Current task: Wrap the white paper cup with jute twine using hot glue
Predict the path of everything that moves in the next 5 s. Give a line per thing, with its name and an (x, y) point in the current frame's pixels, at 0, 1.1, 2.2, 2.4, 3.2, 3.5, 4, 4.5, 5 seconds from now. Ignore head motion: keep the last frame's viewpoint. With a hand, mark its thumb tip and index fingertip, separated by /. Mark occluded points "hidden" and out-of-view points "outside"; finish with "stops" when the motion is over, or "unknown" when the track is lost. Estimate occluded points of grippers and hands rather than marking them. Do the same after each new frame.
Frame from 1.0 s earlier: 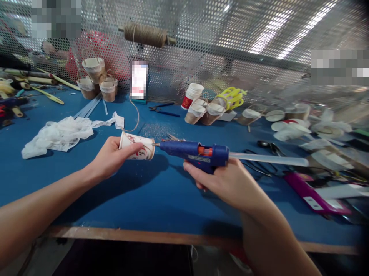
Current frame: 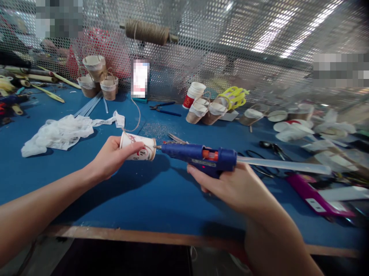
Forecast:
left hand: (145, 143)/(148, 147) (146, 153)/(138, 166) (146, 153)/(138, 165) (145, 152)/(137, 165) (145, 151)/(143, 161) (145, 150)/(145, 158) (144, 146)/(146, 151) (145, 146)/(147, 151) (143, 142)/(146, 145)
right hand: (193, 164)/(195, 174) (190, 163)/(203, 179) (190, 164)/(200, 179) (191, 170)/(197, 180) (194, 166)/(193, 173) (192, 164)/(197, 176) (192, 168)/(192, 179) unknown

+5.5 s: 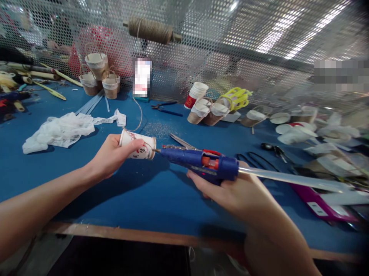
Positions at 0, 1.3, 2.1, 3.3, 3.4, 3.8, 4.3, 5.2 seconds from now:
white printed paper cup: (138, 144) (141, 145) (140, 144) (140, 145) (140, 145) (144, 150) (148, 158) (147, 160)
blue hot glue gun: (204, 163) (211, 156) (210, 156) (202, 124) (198, 126) hidden hidden hidden
jute twine strand: (142, 117) (142, 117) (142, 117) (142, 117) (142, 117) (142, 117) (157, 110) (176, 108)
left hand: (147, 142)/(149, 145) (145, 154)/(137, 166) (144, 154)/(141, 162) (145, 148)/(145, 155) (145, 148)/(145, 156) (148, 156)/(144, 167) (153, 164)/(149, 173) (154, 162)/(154, 167)
right hand: (191, 171)/(199, 184) (193, 165)/(198, 176) (193, 168)/(198, 179) (199, 123)/(200, 133) (194, 125)/(198, 134) (162, 130)/(164, 133) (157, 125)/(156, 130) (173, 118)/(175, 124)

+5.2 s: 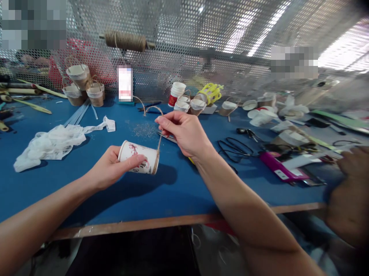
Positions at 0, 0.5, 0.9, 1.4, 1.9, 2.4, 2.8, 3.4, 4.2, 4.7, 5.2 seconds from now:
white printed paper cup: (139, 157) (139, 157) (139, 156) (138, 156) (136, 153) (133, 149) (130, 144) (138, 148) (135, 149) (139, 158) (137, 155)
jute twine strand: (157, 110) (156, 106) (152, 112) (148, 121) (142, 127) (133, 128) (126, 126) (137, 128) (131, 133) (131, 133) (128, 128)
left hand: (145, 158)/(146, 162) (146, 159)/(147, 165) (144, 164)/(143, 172) (142, 164)/(138, 175) (140, 154)/(141, 156) (134, 136)/(138, 141) (132, 135)/(138, 139) (142, 159)/(150, 153) (141, 146)/(146, 148) (145, 155)/(148, 165) (142, 149)/(145, 156)
right hand: (156, 118)/(159, 123) (153, 116)/(156, 121) (151, 122)/(154, 127) (148, 130)/(150, 135) (144, 135)/(146, 141) (146, 143)/(146, 141) (151, 143)/(151, 144) (155, 146)/(156, 147) (159, 145)/(157, 143) (156, 155)/(138, 149) (160, 143)/(147, 146)

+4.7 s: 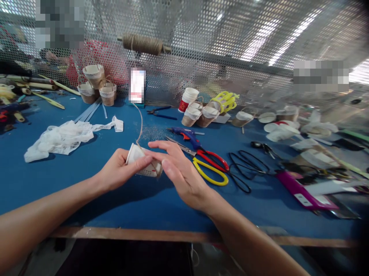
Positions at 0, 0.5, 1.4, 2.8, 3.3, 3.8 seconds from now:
white printed paper cup: (145, 163) (142, 159) (137, 153) (135, 147) stops
blue hot glue gun: (187, 136) (187, 136) (187, 126) (190, 159) (188, 160) (188, 162)
jute twine strand: (140, 136) (136, 130) (132, 120) stops
left hand: (152, 160)/(153, 171) (148, 153)/(151, 160) (143, 146)/(146, 151) (140, 142)/(143, 149) (138, 140)/(142, 146) (138, 141)/(141, 145)
right hand: (163, 162)/(144, 153) (169, 150)/(154, 152) (187, 132)/(190, 130) (176, 169)/(175, 169) (182, 172)/(173, 170) (181, 168)/(176, 167)

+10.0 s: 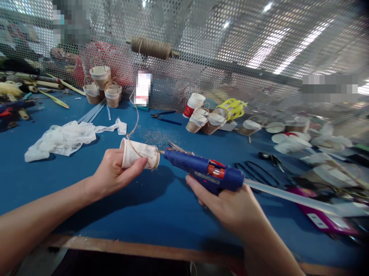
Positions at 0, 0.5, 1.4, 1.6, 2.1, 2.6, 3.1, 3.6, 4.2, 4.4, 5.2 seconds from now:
white printed paper cup: (141, 155) (137, 151) (142, 158) (145, 164) (147, 171) (149, 175) (149, 173) (148, 173) (145, 169) (145, 167) (146, 163)
blue hot glue gun: hidden (201, 175) (193, 138) (198, 145) (198, 145) (198, 145) (198, 145) (198, 145) (198, 145) (198, 145) hidden
jute twine strand: (136, 126) (136, 126) (136, 126) (136, 126) (172, 121) (173, 125) (168, 129) (161, 134) (151, 138) (150, 139) (150, 135)
left hand: (144, 159)/(138, 174) (141, 150)/(143, 159) (145, 161)/(140, 175) (149, 171)/(137, 187) (155, 168)/(155, 178) (158, 176)/(160, 182) (155, 179)/(154, 189) (151, 180)/(146, 193) (150, 174)/(149, 183) (150, 169)/(149, 177) (148, 175)/(153, 181)

